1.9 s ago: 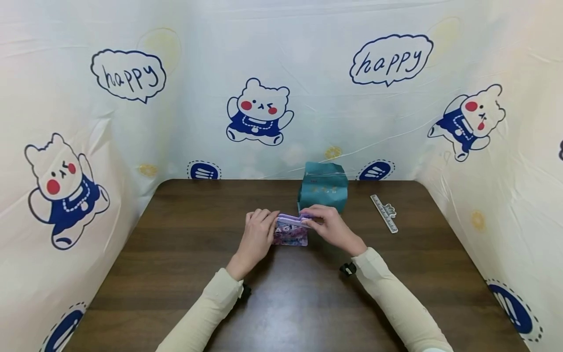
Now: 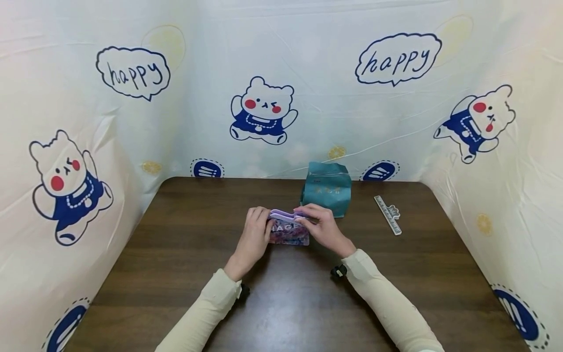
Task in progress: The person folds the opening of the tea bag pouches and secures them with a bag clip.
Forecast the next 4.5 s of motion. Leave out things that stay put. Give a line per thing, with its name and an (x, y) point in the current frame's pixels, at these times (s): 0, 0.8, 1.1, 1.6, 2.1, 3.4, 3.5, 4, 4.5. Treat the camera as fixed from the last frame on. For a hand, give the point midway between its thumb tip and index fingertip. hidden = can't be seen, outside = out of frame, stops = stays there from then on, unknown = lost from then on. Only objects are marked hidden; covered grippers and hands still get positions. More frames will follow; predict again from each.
purple printed tea pouch: (288, 232) (289, 232) (289, 233) (288, 231) (287, 233) (275, 218) (274, 216) (271, 206) (272, 206)
purple bag clip: (284, 215) (285, 217) (284, 216) (284, 215) (282, 217) (271, 200) (270, 197) (267, 188) (268, 188)
left hand: (265, 218) (266, 219) (266, 218) (266, 218) (266, 218) (253, 201) (252, 197) (252, 188) (251, 189)
right hand: (287, 217) (288, 218) (287, 217) (285, 218) (283, 220) (270, 203) (269, 200) (266, 191) (265, 192)

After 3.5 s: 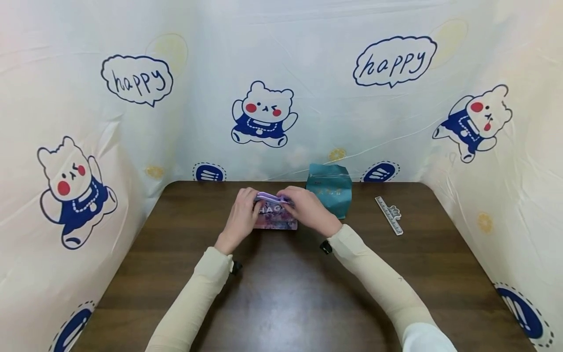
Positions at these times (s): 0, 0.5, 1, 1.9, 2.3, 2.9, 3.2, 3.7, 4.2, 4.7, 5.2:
purple printed tea pouch: (275, 216) (273, 206) (274, 206) (268, 205) stops
teal tea pouch: (329, 190) (329, 190) (329, 190) (329, 190) (331, 195) (333, 195) (332, 195) (336, 201) (335, 206) (316, 219) (313, 218)
left hand: (254, 199) (253, 190) (253, 192) (286, 179) (306, 171) (315, 170) (315, 172) (319, 174) (316, 181) (296, 194) (296, 197)
right hand: (271, 202) (268, 192) (267, 194) (300, 176) (327, 165) (333, 172) (333, 175) (339, 178) (338, 184) (318, 197) (313, 198)

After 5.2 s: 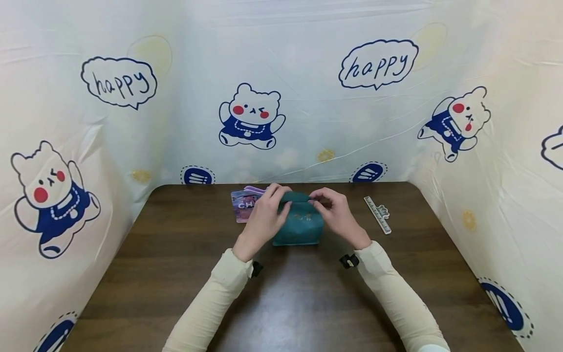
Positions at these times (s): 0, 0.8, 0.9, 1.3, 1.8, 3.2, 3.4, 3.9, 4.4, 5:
left hand: (284, 199) (296, 197) (296, 197) (297, 196) (305, 198) (305, 197) (305, 196) (305, 197) (302, 196) (295, 195)

